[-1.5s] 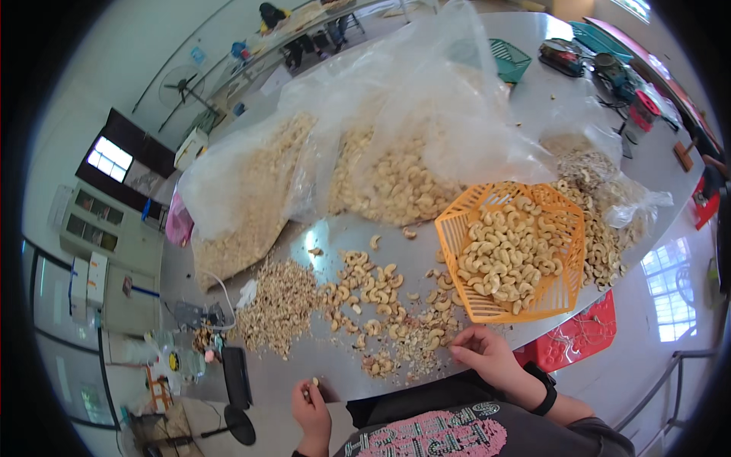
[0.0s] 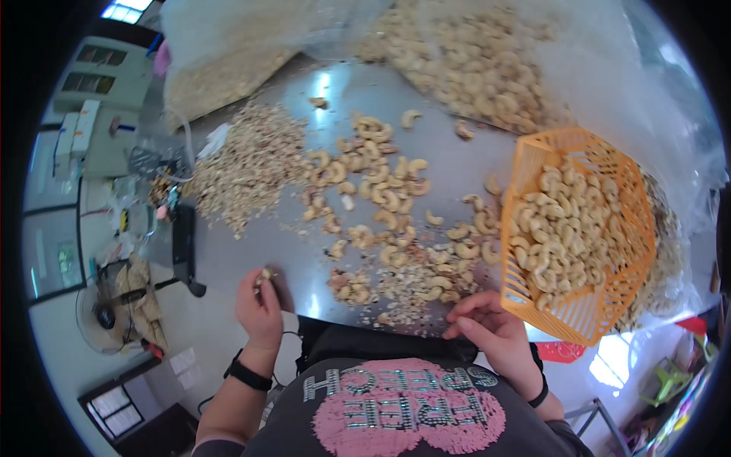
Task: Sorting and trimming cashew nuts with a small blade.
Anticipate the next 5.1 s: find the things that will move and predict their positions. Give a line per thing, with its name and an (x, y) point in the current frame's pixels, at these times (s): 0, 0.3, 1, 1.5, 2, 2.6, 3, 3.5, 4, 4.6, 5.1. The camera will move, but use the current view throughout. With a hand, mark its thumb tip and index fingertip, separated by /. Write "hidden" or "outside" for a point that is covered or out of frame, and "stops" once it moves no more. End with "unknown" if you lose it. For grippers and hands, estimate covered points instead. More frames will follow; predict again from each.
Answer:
small wooden-handled knife: (258, 289) (265, 293) hidden hidden (260, 293) (254, 290) (249, 288) (330, 317) (348, 319) stops
pale cashew nut: (266, 273) (265, 278) hidden hidden hidden hidden (274, 274) (364, 334) (377, 324) (379, 327) (377, 331)
left hand: (265, 282)/(262, 271) (270, 281)/(265, 269) (277, 280)/(271, 275) (275, 284)/(271, 280) (270, 285)/(269, 280) (269, 290)/(268, 284) (263, 283)/(267, 273) (351, 330)/(352, 308) (354, 328)/(369, 293) (355, 337)/(374, 300) (354, 331)/(377, 307)
right hand: (464, 322)/(462, 309) (471, 315)/(471, 303) (481, 297)/(476, 286) (475, 306)/(474, 296) (450, 307)/(448, 300) (442, 304)/(444, 297) (444, 320)/(448, 310) (366, 344)/(368, 325) (374, 336)/(386, 321) (373, 338)/(387, 324) (370, 342)/(384, 329)

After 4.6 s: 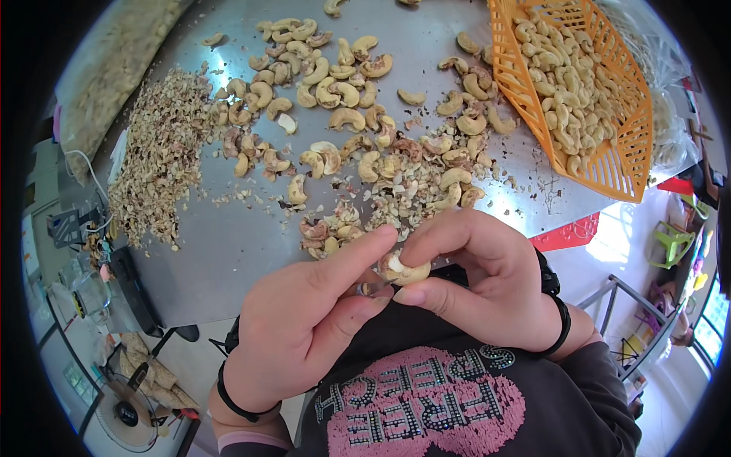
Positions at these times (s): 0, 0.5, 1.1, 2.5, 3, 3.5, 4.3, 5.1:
small wooden-handled knife: (363, 289) (360, 286) (357, 283) (355, 308) (361, 310) (353, 294) (371, 298) (343, 314)
pale cashew nut: (407, 272) (406, 279) (403, 284) (406, 289) (402, 294) (405, 277) (411, 282) (415, 293)
left hand: (378, 302)/(384, 232) (371, 295)/(393, 242) (364, 298)/(378, 249) (374, 322)/(363, 271) (375, 319)/(371, 265) (350, 304)/(370, 267) (373, 306)/(372, 248) (220, 360)/(357, 276)
right hand: (404, 292)/(415, 263) (405, 301)/(416, 271) (408, 307)/(411, 275) (406, 322)/(416, 287) (409, 324)/(411, 283) (420, 278)/(391, 244) (424, 269)/(394, 246) (448, 282)/(417, 252)

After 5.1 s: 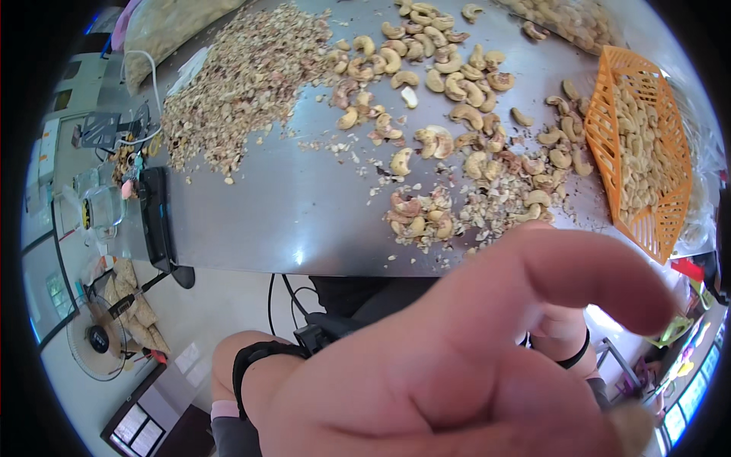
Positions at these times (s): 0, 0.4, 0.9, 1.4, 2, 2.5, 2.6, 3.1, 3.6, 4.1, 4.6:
small wooden-handled knife: (473, 283) (476, 285) (453, 268) (463, 269) (462, 267) (442, 260) (433, 261) (471, 268) (477, 254) (464, 257) (467, 252)
pale cashew nut: (504, 285) (504, 290) hidden hidden hidden hidden hidden (529, 275) (513, 247) (514, 232) (510, 235)
left hand: (520, 274)/(550, 239) (466, 205)/(501, 201) (437, 203)/(478, 184) (444, 205)/(483, 189) (449, 205)/(486, 186) (429, 199)/(463, 182) (419, 203)/(449, 186) (489, 277)/(492, 233) (473, 261)/(478, 214) (465, 272)/(478, 233) (462, 266)/(478, 218)
right hand: (535, 280)/(504, 251) (520, 277)/(504, 259) (572, 425)/(574, 407) (529, 431)/(521, 409) (535, 440)/(525, 414) (597, 392)/(572, 353) (619, 325)/(582, 287) (544, 278)/(520, 248) (537, 239)/(500, 216) (535, 237)/(505, 201) (533, 240)/(516, 216)

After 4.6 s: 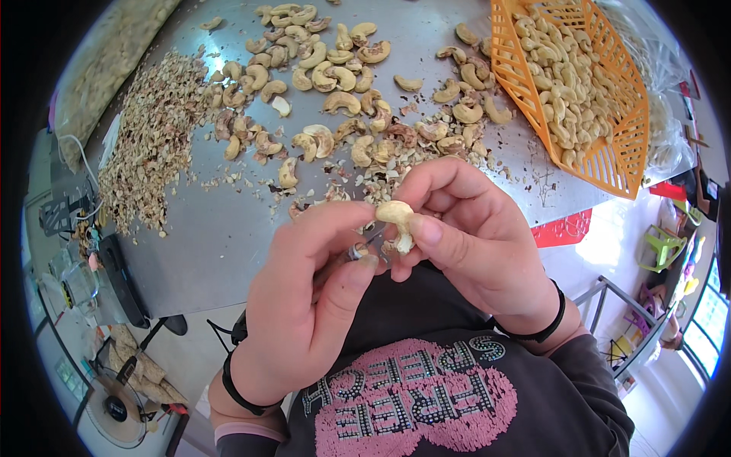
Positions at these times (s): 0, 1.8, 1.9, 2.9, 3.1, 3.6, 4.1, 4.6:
small wooden-handled knife: (358, 252) (369, 262) (369, 261) (377, 259) (372, 256) (362, 250) (333, 264) (330, 265)
pale cashew nut: (399, 223) (399, 243) (399, 242) (406, 242) (400, 248) (397, 234) (381, 252) (390, 247)
left hand: (358, 267)/(360, 213) (370, 276)/(386, 209) (369, 275)/(387, 210) (372, 271)/(394, 217) (362, 262)/(385, 217) (366, 269)/(369, 207) (363, 268)/(372, 234) (367, 278)/(373, 247)
right hand: (426, 222)/(404, 199) (406, 277)/(411, 217) (405, 279)/(411, 219) (406, 271)/(418, 229) (402, 284)/(418, 236) (410, 272)/(422, 229) (408, 269)/(410, 252) (412, 283)/(408, 215)

